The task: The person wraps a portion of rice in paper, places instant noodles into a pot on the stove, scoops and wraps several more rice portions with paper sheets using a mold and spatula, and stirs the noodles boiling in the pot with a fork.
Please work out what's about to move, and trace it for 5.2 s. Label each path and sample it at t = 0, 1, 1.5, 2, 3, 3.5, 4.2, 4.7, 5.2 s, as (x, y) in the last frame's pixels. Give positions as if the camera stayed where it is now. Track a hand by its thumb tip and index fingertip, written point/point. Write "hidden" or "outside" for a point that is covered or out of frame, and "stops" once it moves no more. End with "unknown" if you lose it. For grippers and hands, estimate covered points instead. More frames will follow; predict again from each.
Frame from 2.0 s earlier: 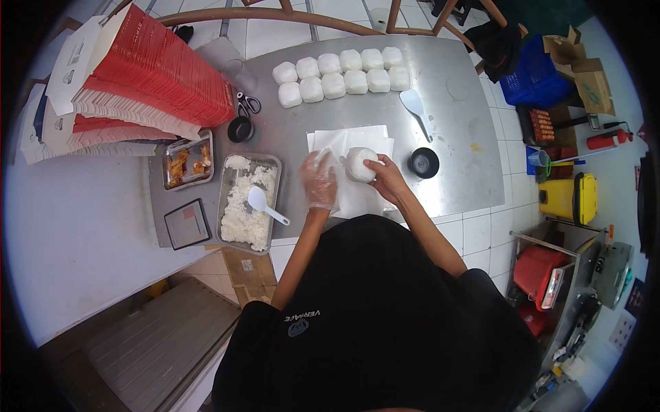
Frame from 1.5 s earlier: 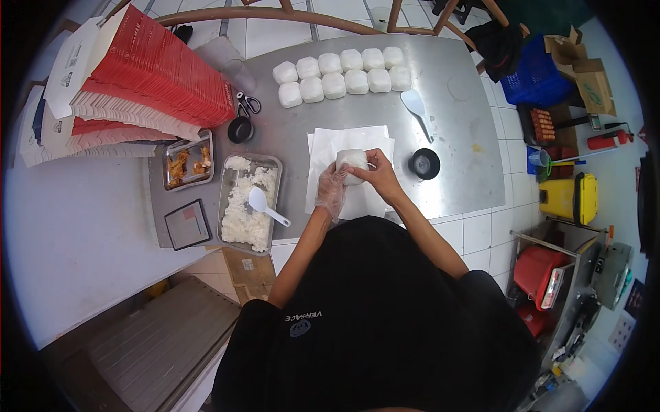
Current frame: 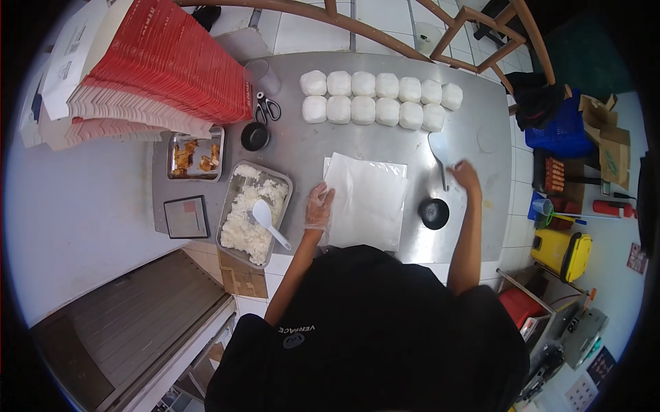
black rice mold bowl: (433, 213) (419, 225) (227, 249) (206, 245) (219, 238) (234, 246) (247, 245) (242, 237) (249, 244)
white plastic rice paddle: (267, 220) (267, 220) (264, 218) (264, 214) (271, 223) (289, 228) (289, 228) (271, 222) (283, 230)
steel tray of rice: (254, 213) (254, 213) (254, 213) (254, 213) (243, 221) (226, 236) (226, 236) (226, 236) (242, 222)
left hand: (334, 192)/(322, 184) (342, 262)/(342, 237) (240, 261)/(219, 232) (207, 245)/(204, 236) (219, 239)/(218, 231) (233, 250)/(236, 231) (243, 245)/(251, 229) (243, 244)/(246, 222) (247, 250)/(252, 230)
right hand: (449, 166)/(458, 166) (409, 233)/(418, 233) (254, 250)/(256, 242) (257, 230)/(262, 222) (257, 243)/(259, 237) (277, 244)/(286, 243) (281, 242)/(289, 240) (267, 244)/(270, 239) (275, 247)/(282, 247)

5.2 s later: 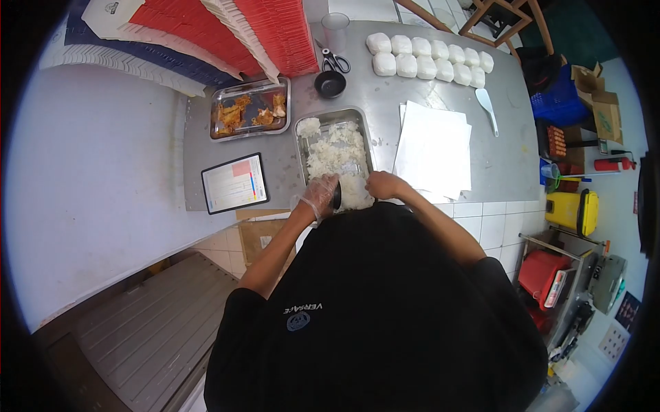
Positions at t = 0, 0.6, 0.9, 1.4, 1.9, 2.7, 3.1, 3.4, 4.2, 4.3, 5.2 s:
black rice mold bowl: (334, 194) (324, 175) (328, 186) (328, 170) (319, 163) (320, 165) (312, 164) (321, 163) (319, 172) (322, 170) (327, 171)
white plastic rice paddle: (358, 183) (336, 155) (357, 165) (338, 173) (341, 168) (331, 158) (347, 142) (333, 155) (349, 146) (337, 163) (333, 169)
molded rice portion: hidden hidden hidden hidden hidden hidden (313, 159) (320, 162) (320, 170) (321, 170) (326, 172)
left hand: (329, 203)/(336, 178) (327, 184)/(319, 157) (322, 189)/(327, 166) (336, 182)/(326, 152) (340, 177)/(311, 148) (330, 180)/(313, 151) (332, 174)/(297, 147) (337, 177)/(307, 146) (332, 192)/(319, 157) (337, 189)/(315, 153) (340, 186)/(313, 150)
right hand: (368, 191)/(372, 192) (353, 168)/(351, 163) (371, 177)/(371, 175) (347, 191)/(346, 184) (358, 178)/(353, 168) (344, 171)/(344, 163) (361, 151)/(354, 146) (346, 164)/(344, 153) (364, 160)/(355, 154) (355, 170)/(348, 160) (349, 173)/(343, 165)

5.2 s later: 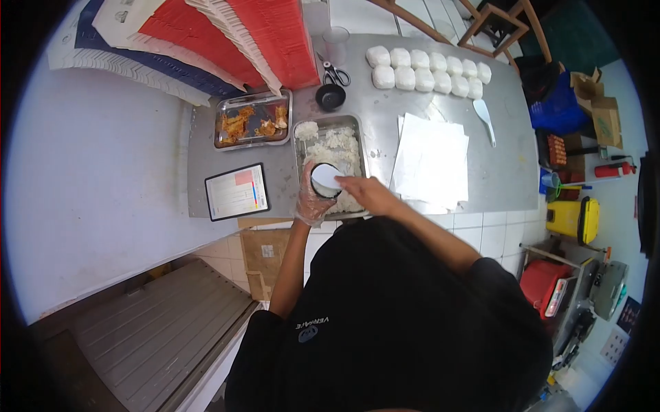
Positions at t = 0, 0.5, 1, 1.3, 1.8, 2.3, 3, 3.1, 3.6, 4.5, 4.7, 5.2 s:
black rice mold bowl: (326, 181) (382, 168) (529, 146) (547, 144) (545, 147) (565, 150) stops
white plastic rice paddle: (331, 179) (348, 160) (353, 172) stops
molded rice portion: (325, 182) (330, 178) (388, 168) (418, 163) (458, 157) stops
left hand: (338, 196)/(312, 161) (348, 183)/(304, 172) (424, 178)/(403, 156) (407, 178)/(393, 169) (414, 188)/(401, 186) (428, 200)/(429, 189) (438, 188)/(432, 187) (439, 189)/(433, 187) (443, 181)/(436, 180) (432, 162)/(420, 146) (449, 172)/(440, 149) (449, 178)/(440, 155)
right hand: (346, 184)/(341, 176) (359, 169)/(354, 162) (438, 165)/(437, 152) (445, 164)/(452, 142) (482, 163)/(494, 157) (453, 199)/(450, 190) (456, 191)/(460, 186) (456, 190)/(461, 186) (461, 183)/(459, 182) (465, 158)/(462, 159) (464, 152)/(459, 158) (461, 159)/(458, 162)

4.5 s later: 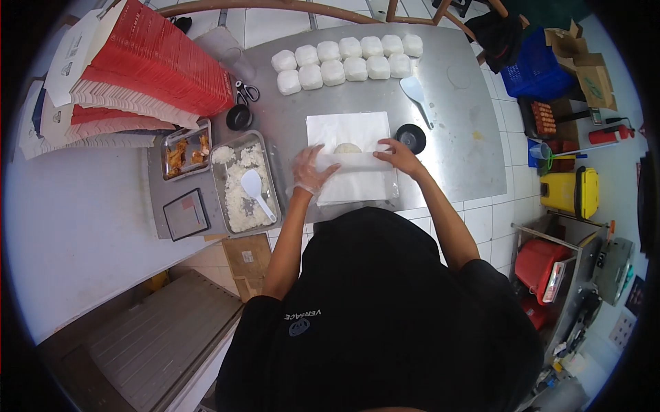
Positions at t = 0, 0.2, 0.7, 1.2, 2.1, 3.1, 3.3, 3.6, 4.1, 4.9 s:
left hand: (337, 164)/(324, 149) (357, 172)/(345, 148) (357, 179)/(345, 155) (354, 173)/(354, 163) (348, 166)/(353, 157) (349, 154)/(346, 136) (347, 153)/(345, 145) (348, 159)/(346, 157) (341, 176)/(343, 169) (333, 148)/(328, 149)
right hand: (376, 152)/(379, 153) (372, 146)/(374, 152) (373, 154)/(374, 157) (384, 168)/(391, 170) (356, 130)/(369, 122) (382, 143)/(384, 131) (379, 141)/(375, 131) (391, 154)/(384, 153) (366, 178)/(363, 172) (364, 157)/(366, 146)

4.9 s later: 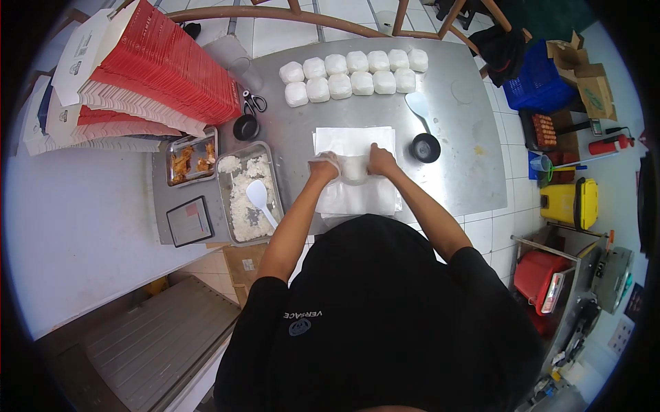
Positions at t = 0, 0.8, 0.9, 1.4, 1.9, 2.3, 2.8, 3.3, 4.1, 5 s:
black rice mold bowl: (425, 148) (425, 148) (425, 148) (425, 148) (425, 148) (425, 148) (425, 148) (320, 179) (213, 217) (212, 221)
white plastic rice paddle: (260, 200) (260, 200) (260, 200) (260, 200) (260, 200) (260, 200) (260, 200) (260, 200) (237, 160) (223, 177)
white wrapping paper sheet: (355, 173) (354, 171) (354, 168) (344, 161) (357, 144) (430, 82) (423, 81) stops
molded rice portion: (355, 169) (354, 171) (354, 168) (344, 161) (357, 144) (430, 82) (423, 81) stops
left hand: (338, 161)/(333, 162) (343, 176)/(340, 168) (344, 174)/(338, 164) (327, 151)/(336, 145) (349, 130)/(337, 128) (328, 155)/(324, 152) (330, 160)/(326, 159) (333, 198)/(299, 162) (230, 212)/(203, 217) (228, 215)/(202, 221)
right hand: (368, 170)/(371, 160) (368, 176)/(373, 155) (367, 177)/(374, 154) (362, 146)/(361, 144) (365, 139)/(364, 136) (434, 77)/(436, 85) (438, 114)/(444, 111) (329, 168)/(327, 162) (246, 164)/(248, 159) (227, 175)/(233, 174)

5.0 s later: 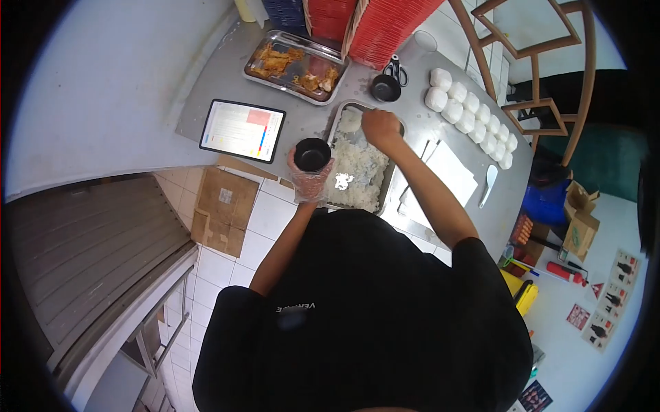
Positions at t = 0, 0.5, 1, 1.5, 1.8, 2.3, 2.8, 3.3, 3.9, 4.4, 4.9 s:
black rice mold bowl: (311, 156) (313, 158) (309, 178) (324, 171) (326, 174) (352, 170) (348, 177) (350, 184) (359, 176) (362, 172) (371, 171)
white plastic rice paddle: (356, 121) (354, 172) (373, 153) (346, 193) (366, 164) (381, 156) (374, 172) (379, 183) (375, 174) (368, 172) (382, 180)
left hand: (333, 161)/(294, 147) (331, 164)/(296, 150) (303, 175)/(303, 173) (319, 166)/(324, 166) (325, 170)/(326, 169) (357, 169)/(366, 153) (351, 176)/(362, 157) (350, 191)/(359, 168) (362, 191)/(356, 158) (367, 186)/(355, 155) (374, 194)/(373, 150)
right hand: (369, 125)/(372, 127) (380, 174)/(379, 173) (387, 174)/(385, 171) (359, 204)/(360, 203) (379, 180)/(380, 177) (395, 169)/(394, 168) (386, 189)/(384, 184) (387, 190)/(391, 194) (387, 191)/(388, 186) (381, 192)/(381, 185) (393, 198)/(391, 183)

